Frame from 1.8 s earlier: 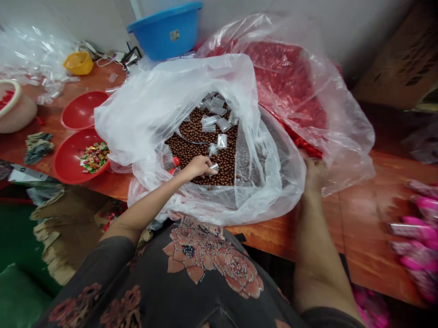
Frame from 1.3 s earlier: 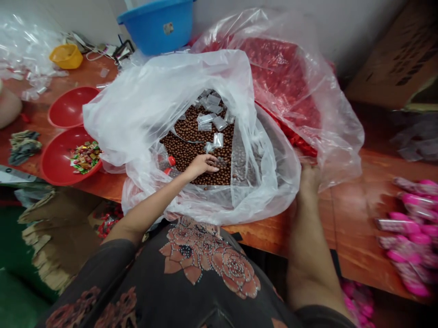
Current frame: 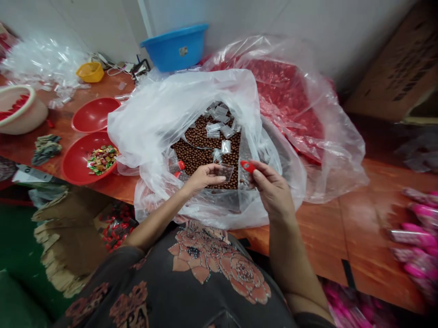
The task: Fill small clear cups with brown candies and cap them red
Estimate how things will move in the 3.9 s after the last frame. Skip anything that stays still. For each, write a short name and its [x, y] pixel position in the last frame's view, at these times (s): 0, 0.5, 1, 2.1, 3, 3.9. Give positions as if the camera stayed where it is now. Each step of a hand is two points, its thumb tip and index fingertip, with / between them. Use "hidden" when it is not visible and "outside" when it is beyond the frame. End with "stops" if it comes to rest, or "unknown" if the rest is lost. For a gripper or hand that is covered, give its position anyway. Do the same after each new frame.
small clear cup: [224, 173] [222, 179] [227, 183] [216, 185] [209, 189] [180, 175]
red plastic cap: [248, 167] [232, 173] [231, 174] [221, 173] [211, 180] [175, 165]
left hand: [227, 179]/[227, 171] [223, 185]/[227, 175] [225, 180]/[225, 176] [211, 158]/[231, 174] [204, 165]/[217, 185] [180, 169]/[178, 160]
right hand: [254, 171]/[250, 161] [231, 184]/[228, 168] [220, 193]/[227, 171] [225, 178]/[223, 161] [206, 199]/[210, 175] [186, 181]/[186, 174]

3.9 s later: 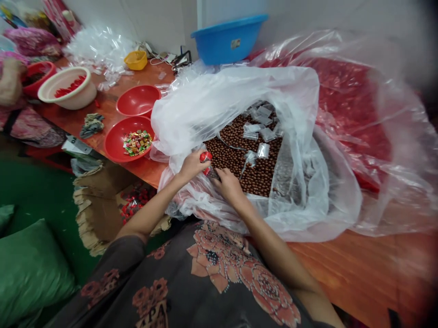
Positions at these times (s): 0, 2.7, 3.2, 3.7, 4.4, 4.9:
small clear cup: [264, 150] [235, 164] [241, 165] [241, 162] [240, 158] [247, 167]
red plastic cap: hidden hidden hidden hidden [396, 193] [281, 172]
left hand: [210, 163]/[209, 154] [240, 169]/[232, 168] [242, 166]/[237, 166] [241, 166]/[238, 156] [240, 164]/[238, 154] [247, 175]/[247, 164]

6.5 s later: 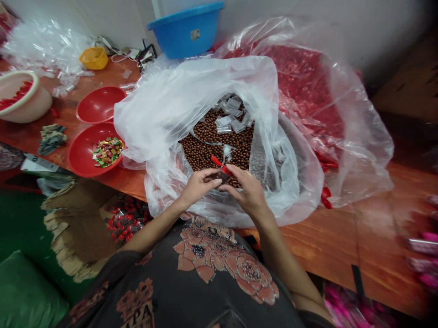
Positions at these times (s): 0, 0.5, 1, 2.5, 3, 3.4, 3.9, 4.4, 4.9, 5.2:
small clear cup: [222, 178] [219, 186] [222, 190] [236, 175] stops
red plastic cap: [221, 166] [218, 172] [220, 182] [235, 168] stops
small clear cup: hidden hidden hidden [210, 157] [213, 155] [210, 158] [224, 168] [231, 177] stops
red plastic cap: hidden hidden hidden hidden [329, 184] [323, 180] [309, 172] [258, 165] [243, 175] [234, 171]
left hand: [222, 182]/[223, 171] [213, 161]/[230, 172] [225, 175]/[229, 173] [212, 158]/[210, 156] [215, 158]/[211, 153] [210, 164]/[210, 154] [225, 173]/[224, 162] [230, 183]/[232, 172] stops
right hand: [222, 186]/[224, 165] [213, 192]/[217, 172] [214, 196]/[219, 174] unknown

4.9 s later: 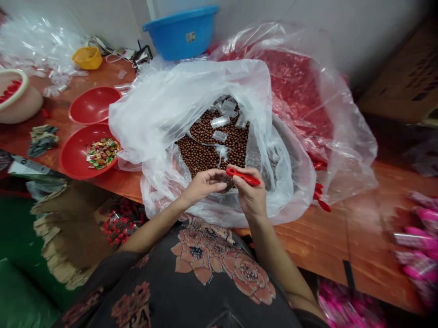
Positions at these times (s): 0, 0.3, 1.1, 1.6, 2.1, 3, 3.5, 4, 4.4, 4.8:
small clear cup: [225, 179] [225, 179] [224, 184] [223, 183] [223, 185] [226, 182] [223, 181] [207, 178] [212, 182] [211, 189]
red plastic cap: [240, 175] [231, 172] [231, 182] [229, 180] [227, 181] [239, 174] [234, 173] [213, 174] [215, 174] [214, 179]
left hand: [228, 186]/[230, 175] [225, 185]/[227, 174] [224, 186]/[231, 180] [224, 187]/[232, 179] [221, 185]/[226, 176] [225, 184]/[230, 177] [218, 182]/[224, 175] [203, 180]/[209, 172] [207, 183]/[213, 171] [208, 179]/[217, 174]
right hand: [234, 177]/[238, 172] [235, 183]/[233, 177] [237, 188]/[233, 180] [236, 186]/[232, 178] [225, 193]/[225, 178] [241, 179]/[239, 168] [235, 180]/[232, 170] [217, 180]/[211, 170] [207, 193]/[214, 168] [208, 196]/[210, 175]

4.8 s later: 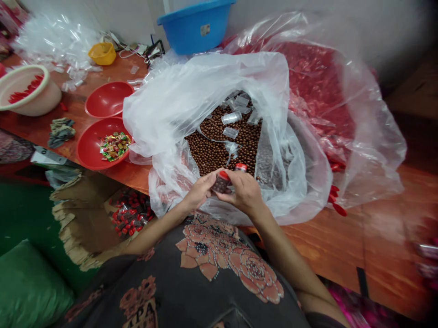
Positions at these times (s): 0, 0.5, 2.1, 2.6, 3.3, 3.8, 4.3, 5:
small clear cup: [220, 184] [219, 187] [113, 206] hidden hidden hidden hidden hidden
red plastic cap: [224, 175] [222, 178] [119, 203] hidden hidden hidden hidden hidden
small clear cup: [231, 132] [231, 132] [231, 132] [231, 130] [203, 161] [222, 157] [222, 159] [229, 171]
red plastic cap: hidden hidden hidden hidden hidden [366, 176] [285, 166] [239, 162]
left hand: [218, 174]/[227, 170] [216, 166]/[230, 170] [122, 207]/[123, 199] [230, 135]/[236, 134] [205, 163]/[205, 160] [222, 162]/[218, 155] [222, 163]/[221, 155] [232, 179]/[234, 169]
right hand: [217, 191]/[220, 170] [226, 186]/[225, 174] [339, 175]/[351, 174] unknown

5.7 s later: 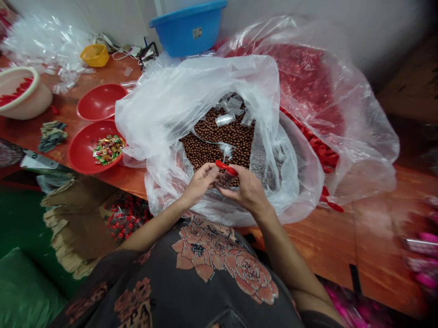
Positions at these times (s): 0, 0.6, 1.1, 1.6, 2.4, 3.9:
small clear cup: [223, 179] [218, 187] [209, 179] [215, 184] [216, 184] [129, 180]
red plastic cap: [227, 169] [220, 174] [211, 170] [218, 174] [218, 174] hidden
left hand: [220, 168]/[222, 168] [211, 158]/[235, 172] [198, 152]/[224, 163] [213, 160]/[228, 170] [217, 162]/[231, 165] [124, 167]/[127, 170]
right hand: [222, 186]/[227, 165] [213, 196]/[218, 168] [230, 174]/[229, 177] [220, 182]/[217, 176] [219, 184]/[223, 172] unknown

